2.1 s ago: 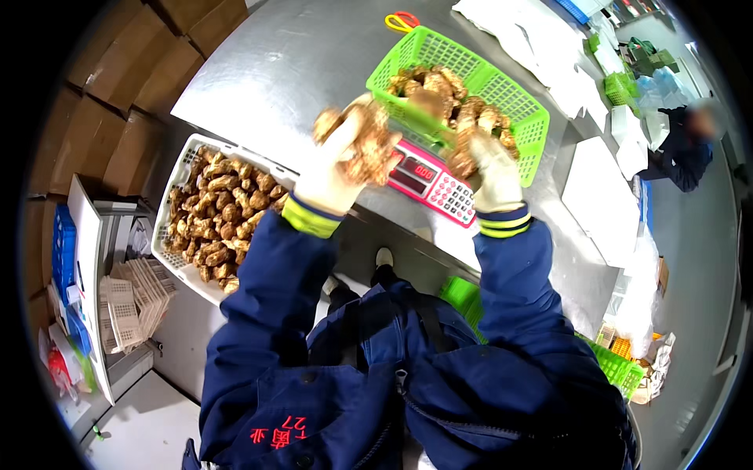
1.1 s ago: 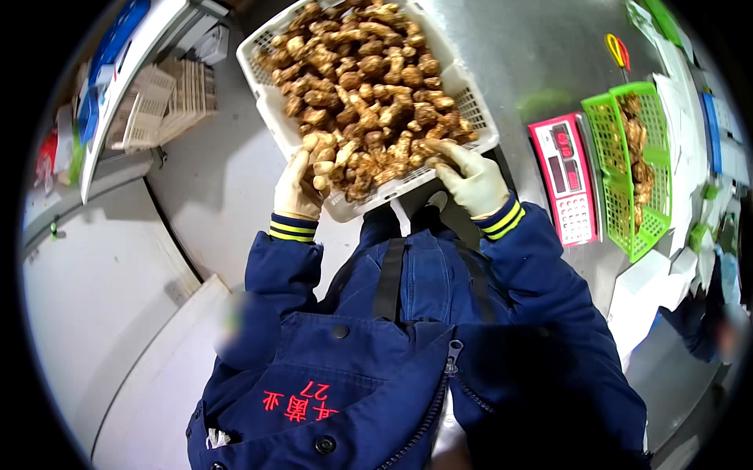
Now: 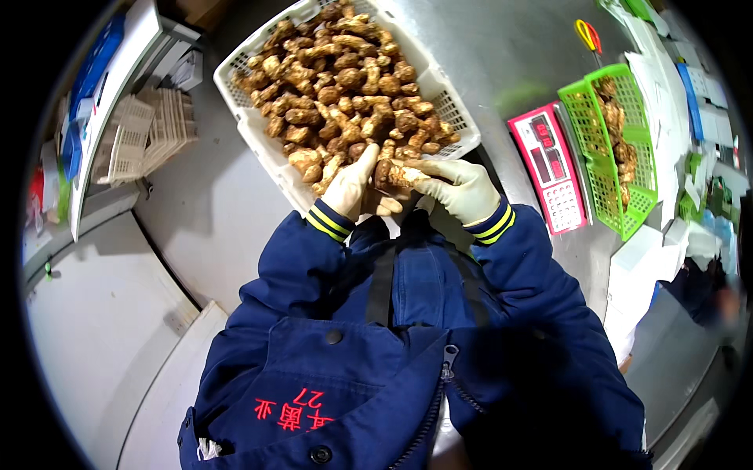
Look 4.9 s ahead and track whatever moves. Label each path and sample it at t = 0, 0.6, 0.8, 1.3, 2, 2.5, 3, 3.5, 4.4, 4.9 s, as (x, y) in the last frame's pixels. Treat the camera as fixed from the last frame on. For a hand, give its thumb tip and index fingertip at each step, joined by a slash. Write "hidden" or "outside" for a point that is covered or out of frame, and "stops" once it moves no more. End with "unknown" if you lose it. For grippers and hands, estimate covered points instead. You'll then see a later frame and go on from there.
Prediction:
small handful of mushrooms: (398, 175) (608, 171) hidden hidden hidden hidden hidden hidden hidden hidden
brown mushroom: hidden hidden hidden hidden (266, 188) (325, 147) (410, 158) (482, 160) hidden hidden
left hand: (370, 143)/(401, 171) (485, 179)/(491, 186) (488, 214)/(491, 219) (401, 222)/(411, 229) (284, 190)/(279, 180) (347, 142)/(351, 131) (433, 158)/(440, 151) (469, 180)/(474, 160) (349, 158)/(356, 150) (386, 160)/(388, 166)
right hand: (420, 184)/(414, 161) (631, 178)/(602, 151) (559, 162)/(534, 158) (374, 181)/(371, 165) (343, 172)/(334, 156) (420, 173)/(414, 169) (497, 185)/(487, 168) (493, 188)/(484, 184) (395, 156)/(409, 145) (419, 156)/(417, 130)

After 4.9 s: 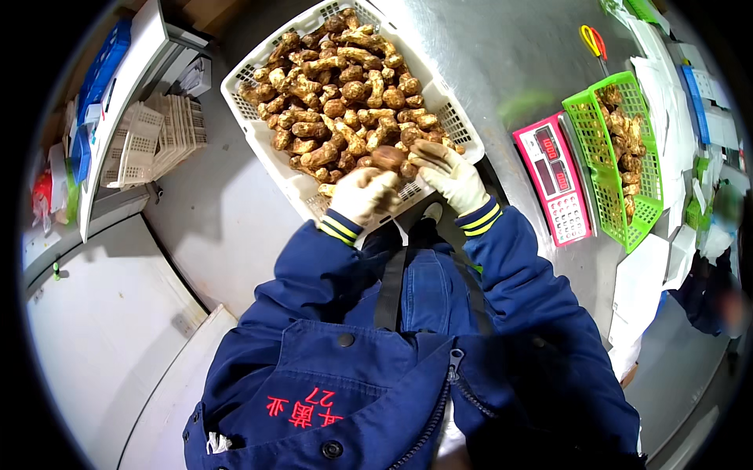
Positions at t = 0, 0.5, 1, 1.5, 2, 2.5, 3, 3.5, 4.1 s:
round-capped brown mushroom: (387, 159) (321, 176) (349, 165) (422, 168) (425, 157) (390, 133) hidden hidden hidden
pale-stemmed mushroom: hidden hidden (402, 168) (464, 194) (457, 188) hidden hidden hidden hidden
brown mushroom: hidden hidden hidden hidden hidden hidden (452, 186) (442, 184) (383, 184)
left hand: (390, 175)/(393, 180) (349, 192)/(350, 154) (376, 166)/(379, 153) (445, 180)/(447, 173) (448, 169)/(448, 160) (410, 148)/(396, 127) (450, 233)/(433, 175) (428, 195)/(434, 222) (371, 184)/(392, 214)
right hand: (422, 171)/(421, 145) (379, 169)/(380, 162) (405, 180)/(394, 156) (460, 199)/(458, 179) (450, 199)/(456, 194) (472, 193)/(461, 179) (492, 175)/(478, 155) (477, 175)/(449, 155) (394, 187)/(383, 168)

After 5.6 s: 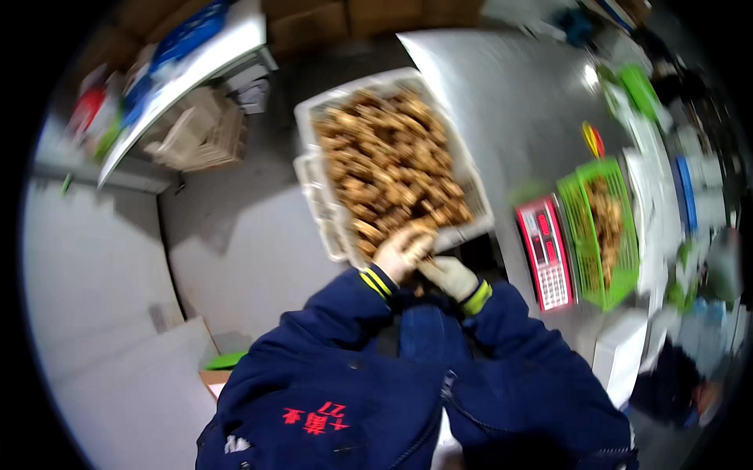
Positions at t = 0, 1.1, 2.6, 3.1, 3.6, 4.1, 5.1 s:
white foam box: (207, 401) (207, 401) (244, 430) (274, 446) (220, 429) (242, 408) hidden
left hand: (428, 241)/(431, 234) (336, 330)/(342, 320) (268, 413)/(274, 407) (277, 439)/(279, 438) (237, 441)/(226, 439) (254, 404)/(266, 404) (297, 337)/(302, 333)
right hand: (419, 269)/(415, 278) (405, 304)/(405, 305) (251, 319)/(255, 317) (258, 336)/(263, 334) (259, 333)/(263, 331) (275, 340)/(277, 336) (414, 367)/(417, 358)

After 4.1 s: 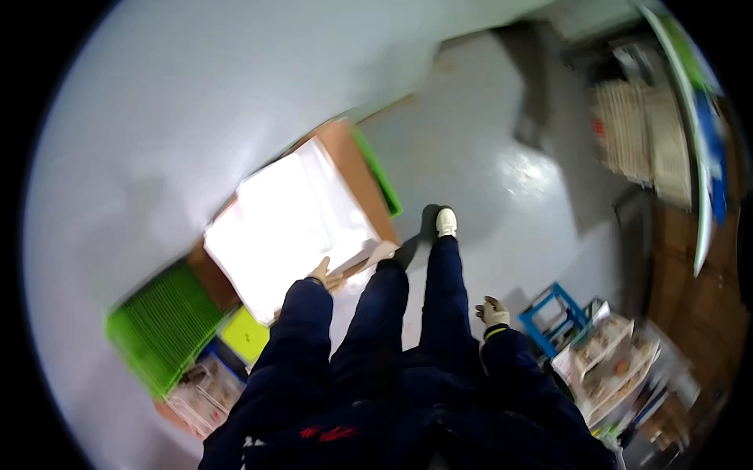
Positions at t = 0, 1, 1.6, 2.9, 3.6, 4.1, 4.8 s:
left hand: (329, 256)/(331, 266) (539, 364)/(534, 359) (590, 402)/(586, 401) (605, 399)/(598, 398) (615, 393)/(617, 381) (598, 406)/(599, 399) (601, 405)/(602, 400)
right hand: (488, 301)/(486, 295) (508, 429)/(513, 426) (538, 442)/(530, 437) (601, 400)/(608, 394) (615, 397)/(616, 388) (609, 393)/(603, 393) (610, 378)/(617, 372)

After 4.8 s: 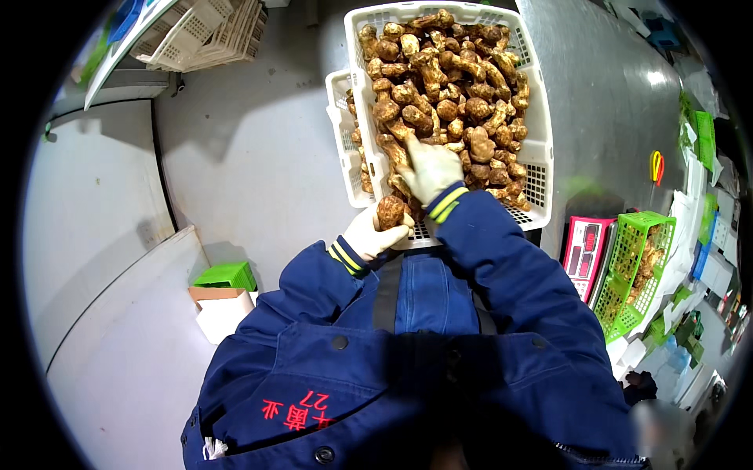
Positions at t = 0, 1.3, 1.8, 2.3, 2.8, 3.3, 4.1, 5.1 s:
round-capped brown mushroom: (391, 213) (453, 186) (552, 248) (566, 255) (565, 245) (557, 238) (560, 241) (563, 244)
brown mushroom: hidden (535, 207) (642, 324) hidden hidden hidden hidden hidden
small brown mushroom: hidden hidden hidden (617, 298) (630, 323) (636, 270) hidden hidden
left hand: (407, 231)/(408, 219) (470, 210)/(469, 206) (549, 269)/(549, 266) (565, 275)/(563, 268) (564, 265)/(562, 263) (556, 260)/(555, 254) (559, 264)/(563, 255) (562, 265)/(572, 252)
right hand: (407, 164)/(415, 136) (546, 223)/(523, 195) (637, 323)/(644, 319) (616, 296)/(616, 300) (630, 318)/(626, 319) (631, 277)/(646, 267) (639, 320)/(646, 305) (628, 257)/(645, 254)

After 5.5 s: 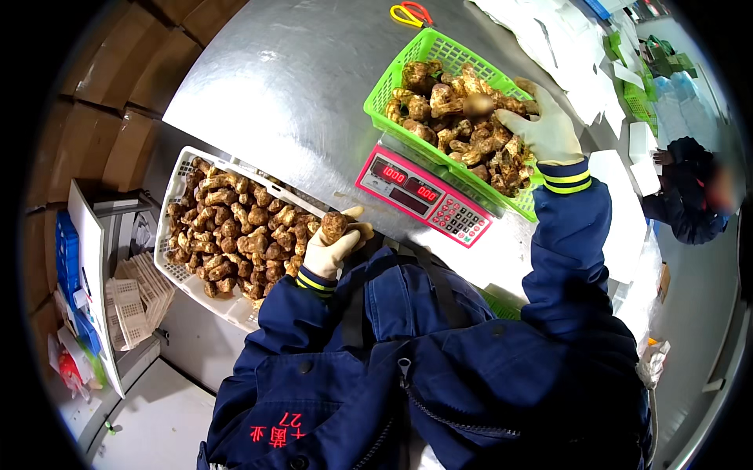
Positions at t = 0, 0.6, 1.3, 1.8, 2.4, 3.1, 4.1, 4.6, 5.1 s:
green plastic basket: (461, 122) (461, 122) (461, 122) (461, 122) (461, 122) (461, 122) (424, 107) (604, 180) (622, 214)
round-capped brown mushroom: (333, 227) (348, 212) (333, 218) (326, 222) (320, 223) hidden hidden hidden hidden
brown mushroom: (485, 106) (474, 130) hidden hidden hidden hidden hidden hidden hidden
long pale-stemmed mushroom: hidden hidden (469, 86) (478, 121) (364, 228) hidden hidden hidden hidden
left hand: (355, 236)/(358, 213) (370, 223)/(374, 197) (354, 229)/(357, 204) (354, 226)/(358, 224) (339, 226)/(354, 199) (274, 226)/(268, 207) (294, 70)/(297, 68) (471, 63)/(470, 43) (421, 136)/(425, 129)
right hand: (501, 112)/(517, 83) (465, 142)/(462, 112) (480, 112)/(478, 70) (491, 150)/(484, 111) (382, 249)/(373, 211) (505, 238)/(494, 253) (488, 154)/(485, 158) (588, 246)/(584, 239) (602, 241)/(602, 245)

